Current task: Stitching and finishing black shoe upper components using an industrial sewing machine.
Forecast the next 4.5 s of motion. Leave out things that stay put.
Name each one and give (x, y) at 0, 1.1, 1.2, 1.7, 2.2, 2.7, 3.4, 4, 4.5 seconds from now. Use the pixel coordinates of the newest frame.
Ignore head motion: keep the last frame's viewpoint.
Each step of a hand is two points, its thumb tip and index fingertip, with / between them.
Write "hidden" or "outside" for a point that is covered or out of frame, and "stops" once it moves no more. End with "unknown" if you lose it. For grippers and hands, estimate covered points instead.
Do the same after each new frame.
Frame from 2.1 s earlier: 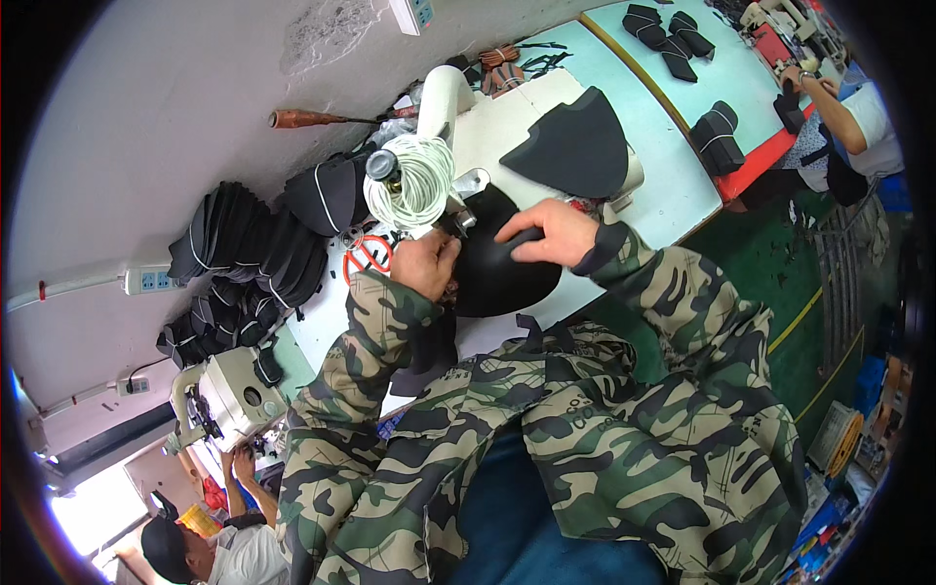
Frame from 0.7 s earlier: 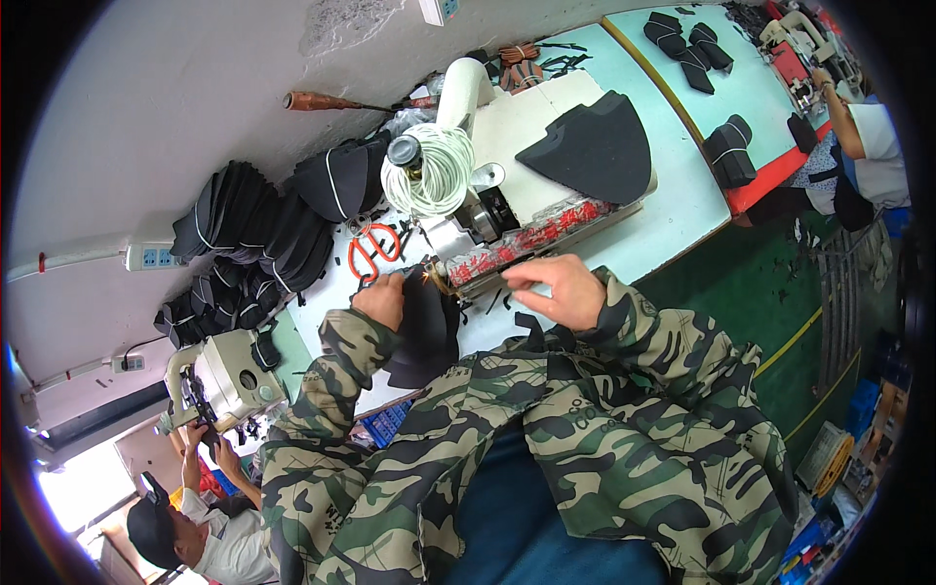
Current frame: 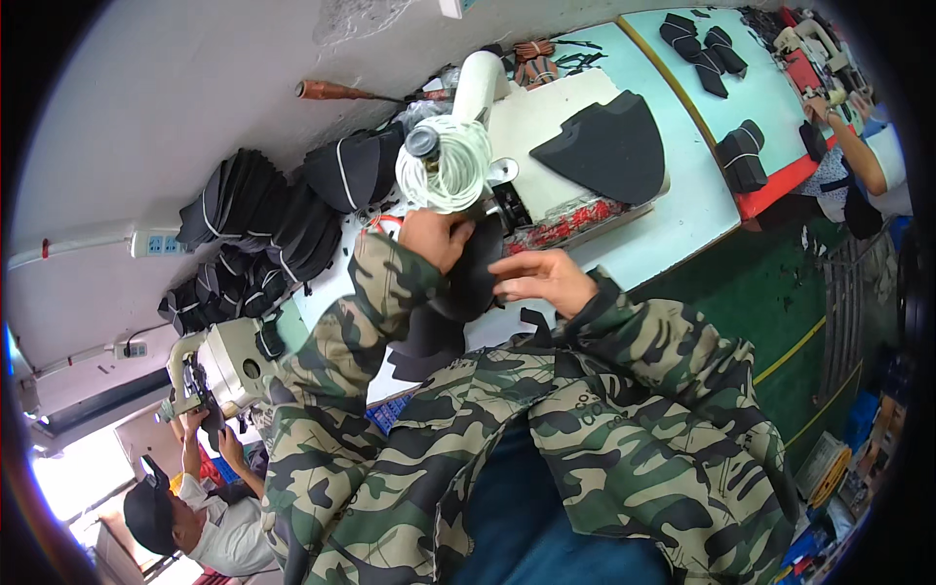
black shoe upper piece: (471, 271) (510, 257) (521, 237) (473, 277) (618, 105) (604, 147) (604, 147) (604, 147) hidden
black shoe upper piece: hidden hidden hidden hidden (418, 318) (456, 324) (506, 266) (478, 285) (591, 141)
left hand: (471, 227)/(461, 222) (470, 236)/(464, 235) (468, 243)/(475, 237) (451, 222)/(454, 236) (406, 286)/(396, 276) (449, 307)/(449, 300) (472, 237)/(463, 238) (455, 232)/(458, 248) (416, 235)/(405, 236)
right hand: (508, 286)/(492, 270) (528, 250)/(513, 233) (542, 225)/(522, 212) (496, 306)/(480, 278) (667, 144)/(657, 107) (507, 319)/(488, 307) (525, 250)/(509, 228) (508, 300)/(490, 280) (646, 150)/(641, 109)

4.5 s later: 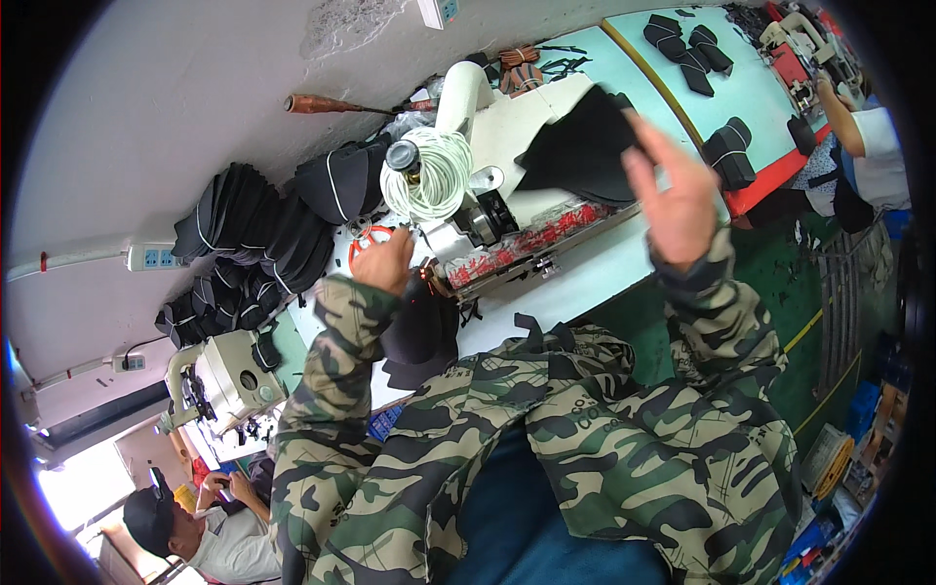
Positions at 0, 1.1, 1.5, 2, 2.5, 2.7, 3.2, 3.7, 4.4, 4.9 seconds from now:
black shoe upper piece: (417, 323) (436, 306) (474, 281) (520, 257) (479, 294) (485, 280) (605, 139) (599, 151) stops
black shoe upper piece: hidden hidden hidden hidden hidden hidden (417, 321) (455, 339) (492, 268) (493, 286)
left hand: (412, 242)/(402, 243) (433, 263)/(428, 267) (468, 237)/(459, 232) (463, 237)/(462, 239) (452, 243)/(461, 260) (461, 226)/(464, 244) (402, 310)/(399, 293) (443, 332)/(447, 328) (467, 233)/(454, 235) (449, 248)/(460, 261)
right hand: (638, 153)/(632, 113) (473, 313)/(462, 287) (499, 293)/(485, 276) (530, 238)/(516, 224) (511, 316)/(492, 296) (512, 305)/(491, 276) (625, 171)/(616, 148) (511, 324)/(495, 311) (525, 258)/(513, 248) (519, 308)/(503, 285)

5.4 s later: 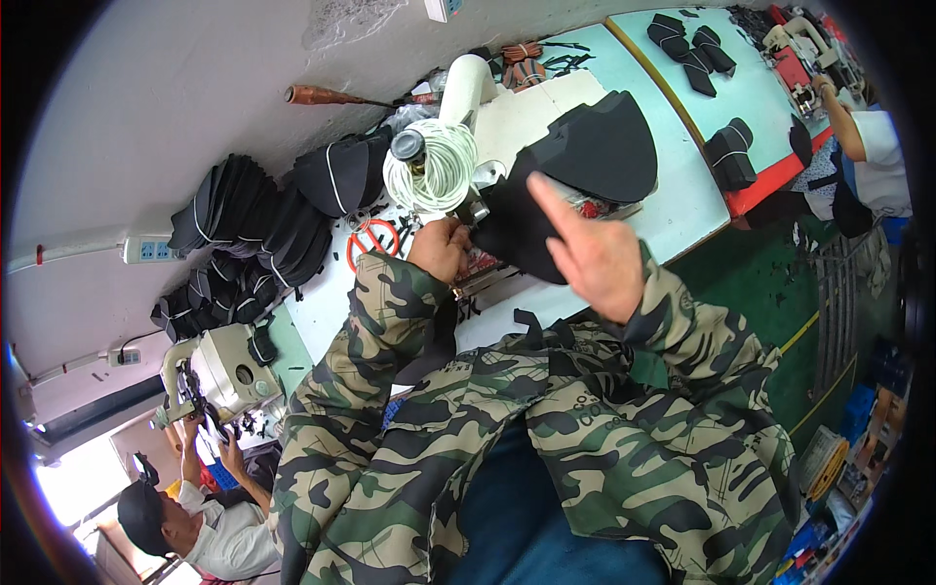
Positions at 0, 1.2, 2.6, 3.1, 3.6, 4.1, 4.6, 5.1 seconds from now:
black shoe upper piece: (524, 222) (600, 149) (600, 149) (600, 149) hidden hidden hidden hidden
black shoe upper piece: hidden (416, 320) (514, 264) (514, 239) (608, 145) (604, 152) stops
black shoe upper piece: hidden hidden hidden hidden (415, 317) (444, 302) (484, 273) (509, 263)
left hand: (463, 227)/(464, 242) (402, 312)/(399, 294) (457, 268)/(469, 283) (463, 231)/(463, 243) (404, 315)/(393, 301) (429, 272)/(430, 270) (466, 235)/(458, 231) (458, 260)/(470, 272)
right hand: (561, 247)/(542, 181) (522, 305)/(507, 285) (544, 254)/(528, 234) (552, 259)/(527, 211) (593, 202)/(586, 180) (483, 300)/(469, 284) (517, 278)/(502, 263) (538, 271)/(523, 251)

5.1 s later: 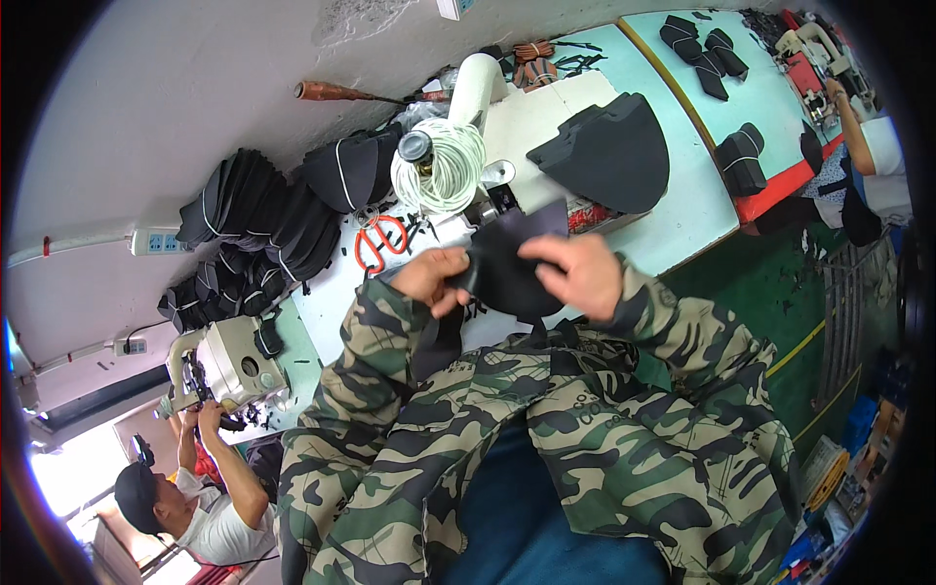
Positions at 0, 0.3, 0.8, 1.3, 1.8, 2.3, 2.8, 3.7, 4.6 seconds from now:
black shoe upper piece: (513, 263) (479, 279) (608, 138) (608, 149) (608, 149) (608, 149) (608, 149) hidden hidden
black shoe upper piece: hidden hidden (419, 318) (420, 316) (439, 292) (517, 253) (480, 283) (610, 143) (606, 149)
black shoe upper piece: hidden hidden hidden hidden hidden hidden hidden (420, 316) (488, 270)
left hand: (463, 259)/(475, 271) (461, 225)/(464, 240) (404, 294)/(396, 279) (406, 311)/(403, 299) (438, 241)/(436, 242) (472, 238)/(467, 236) (456, 233)/(464, 241) (408, 297)/(398, 283) (473, 229)/(460, 228)
right hand: (542, 271)/(527, 251) (500, 303)/(484, 276) (667, 161)/(657, 125) (554, 261)/(547, 241) (480, 287)/(471, 272) (538, 248)/(521, 232) (507, 306)/(491, 285) (606, 202)/(604, 174) (525, 263)/(511, 252)

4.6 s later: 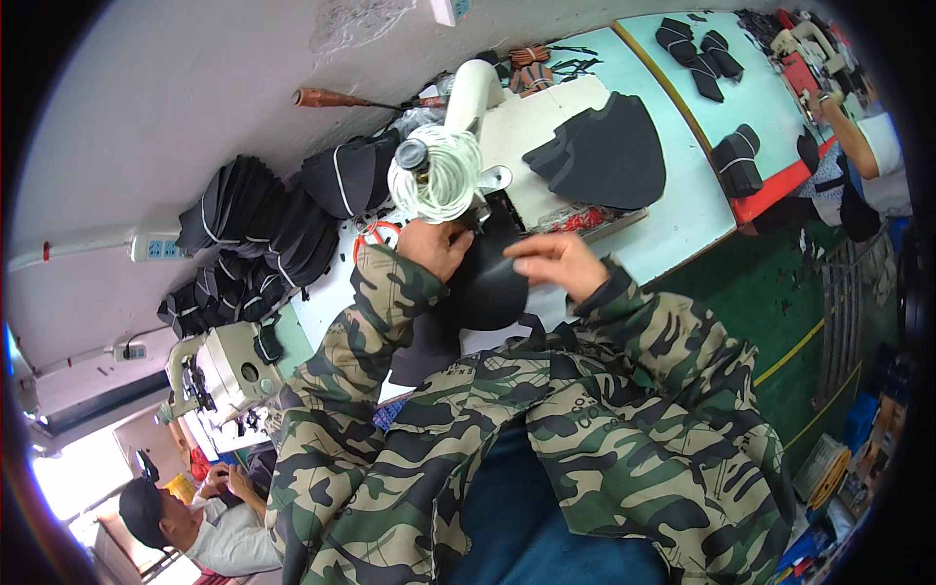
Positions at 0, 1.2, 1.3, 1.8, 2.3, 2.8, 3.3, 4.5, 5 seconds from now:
black shoe upper piece: (486, 275) (638, 109) (621, 143) (608, 148) (608, 148) (608, 148) (608, 148) hidden hidden
black shoe upper piece: hidden (419, 324) (419, 324) (420, 316) (439, 295) (517, 241) (474, 284) (618, 150) (618, 150)
black shoe upper piece: hidden hidden hidden hidden hidden hidden hidden (456, 299) (492, 268)
left hand: (470, 235)/(457, 233) (413, 274)/(405, 272) (405, 307)/(400, 289) (428, 334)/(422, 329) (441, 244)/(440, 246) (463, 254)/(469, 249) (453, 232)/(457, 245) (438, 275)/(439, 276) (467, 238)/(461, 231)
right hand: (522, 268)/(508, 257) (670, 159)/(659, 113) (640, 188)/(621, 160) (534, 293)/(523, 278) (480, 291)/(468, 271) (538, 237)/(522, 221) (504, 306)/(484, 278) (492, 298)/(479, 281) (524, 265)/(510, 252)

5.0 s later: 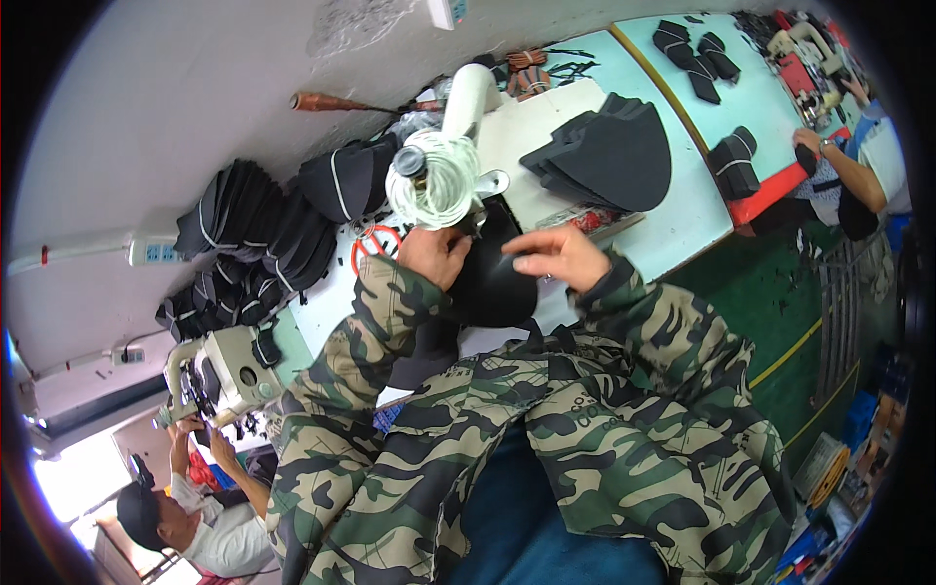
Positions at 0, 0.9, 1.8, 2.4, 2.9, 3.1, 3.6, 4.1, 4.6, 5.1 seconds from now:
black shoe upper piece: (490, 271) (507, 274) (619, 144) (611, 149) stops
black shoe upper piece: hidden hidden (419, 318) (448, 341) (437, 316) (437, 312) (428, 315) (444, 300) (454, 289) (521, 246)
stack of black shoe upper pieces: (429, 351) (429, 351) (429, 351) (439, 342) (421, 326) (424, 343) stops
left hand: (466, 241)/(459, 234) (460, 265)/(471, 276) (426, 287)/(405, 273) (412, 338)/(384, 323) (418, 324)/(381, 323) (420, 300)/(410, 268) (415, 302)/(412, 286) (440, 251)/(439, 255) (460, 239)/(456, 231) (468, 271)/(482, 278)
right hand: (522, 267)/(508, 255) (531, 292)/(517, 271) (640, 184)/(630, 165) (498, 341)/(510, 317) (492, 342)/(506, 327) (567, 270)/(560, 242) (601, 194)/(599, 167) (479, 298)/(471, 280) (479, 307)/(471, 280) (551, 247)/(537, 230)

